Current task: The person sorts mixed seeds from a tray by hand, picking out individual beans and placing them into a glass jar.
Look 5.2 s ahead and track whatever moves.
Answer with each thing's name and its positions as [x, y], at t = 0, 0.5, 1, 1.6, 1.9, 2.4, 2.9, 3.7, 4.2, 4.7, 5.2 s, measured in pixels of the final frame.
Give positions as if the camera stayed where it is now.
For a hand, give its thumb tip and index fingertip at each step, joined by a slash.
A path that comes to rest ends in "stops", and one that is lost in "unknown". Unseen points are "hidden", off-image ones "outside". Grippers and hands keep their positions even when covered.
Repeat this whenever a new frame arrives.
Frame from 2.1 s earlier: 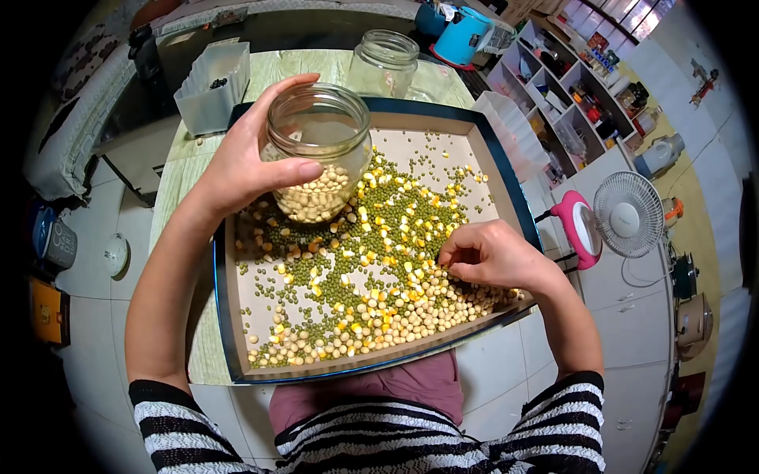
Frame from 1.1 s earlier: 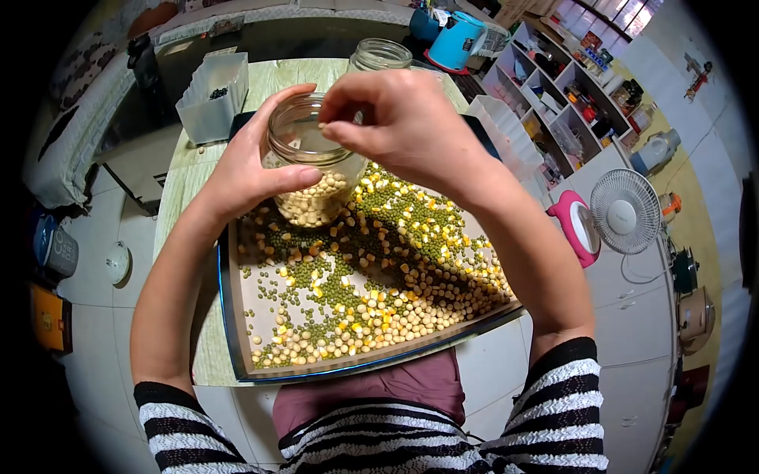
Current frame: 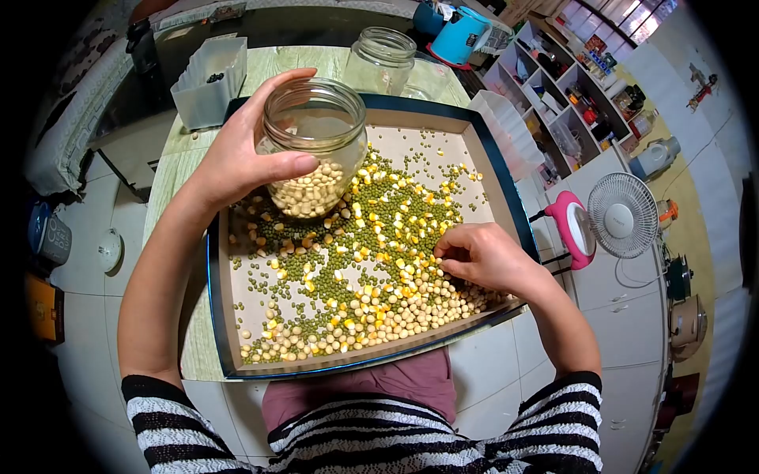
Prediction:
pinch of soybeans: [439, 261] [428, 166] hidden hidden hidden hidden hidden hidden hidden hidden hidden
right hand: [446, 263]/[443, 254] [432, 172]/[433, 166] [380, 128]/[382, 112] [450, 278]/[441, 262] [445, 273]/[439, 263] [362, 99]/[357, 82] [434, 255]/[430, 239] [424, 286]/[418, 275] [374, 142]/[375, 129] [399, 154]/[398, 136] [447, 287]/[437, 268]

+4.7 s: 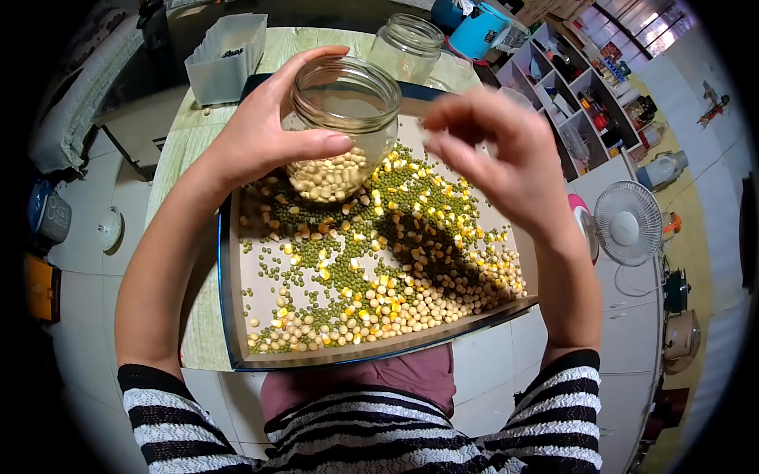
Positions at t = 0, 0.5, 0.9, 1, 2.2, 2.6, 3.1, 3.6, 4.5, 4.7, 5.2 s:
right hand: [435, 142]/[435, 124] [463, 281]/[455, 262] [461, 278]/[456, 269] [461, 280]/[457, 270] [456, 277]/[446, 260] [445, 286]/[437, 271] [454, 283]/[447, 272] [461, 273]/[460, 263] [446, 242]/[442, 224] [446, 292]/[440, 272] [444, 286]/[436, 274]

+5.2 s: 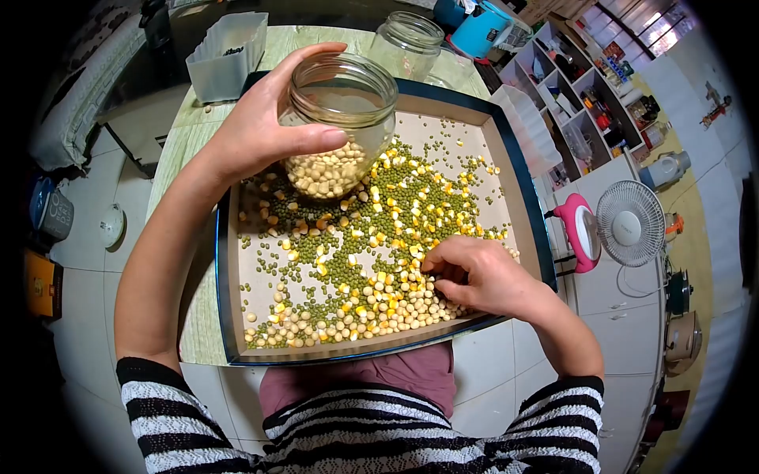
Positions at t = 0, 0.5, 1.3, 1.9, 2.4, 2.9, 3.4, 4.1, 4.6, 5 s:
right hand: [442, 284]/[434, 272] [440, 286]/[433, 274] [454, 266]/[444, 257] [348, 83]/[353, 65] [431, 277]/[419, 263] [429, 270]/[423, 258] [427, 271]/[417, 259] [433, 274]/[426, 267] [418, 277]/[412, 273] [416, 284]/[407, 276]

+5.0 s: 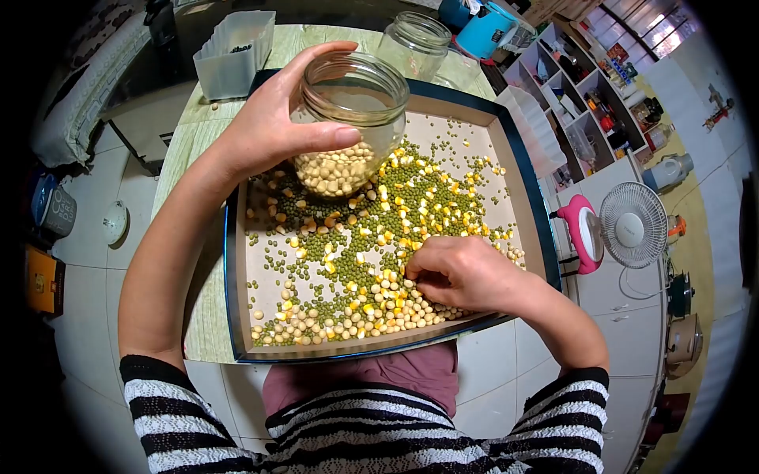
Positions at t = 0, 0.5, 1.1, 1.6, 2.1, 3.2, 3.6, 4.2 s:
glass jar with soybeans: [348, 125] [347, 126] [346, 125] [349, 124] [368, 126] [472, 121] [525, 138] [525, 138]
right hand: [424, 283]/[416, 275] [426, 280]/[420, 270] [374, 69]/[365, 55] [512, 163]/[510, 154] [563, 220]/[560, 212] [603, 153]/[593, 145] [583, 156]/[570, 150] [556, 155]/[554, 158]

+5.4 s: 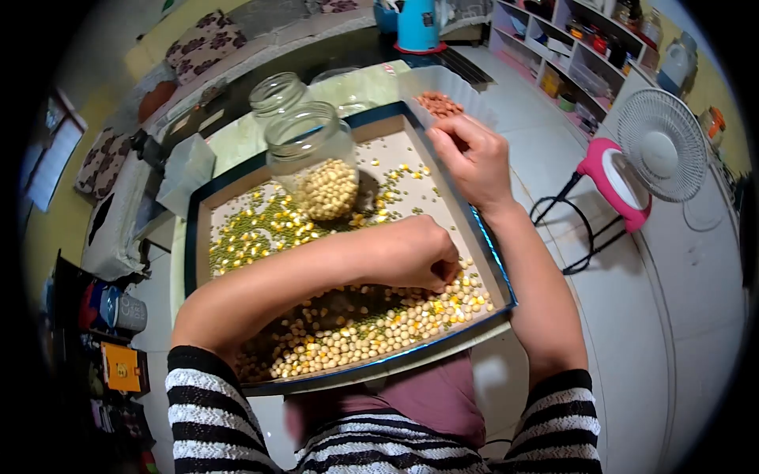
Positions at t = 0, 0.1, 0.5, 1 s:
left hand: [439, 287]/[445, 276] [426, 278]/[437, 268] [312, 120]/[314, 108] [379, 183]/[394, 167]

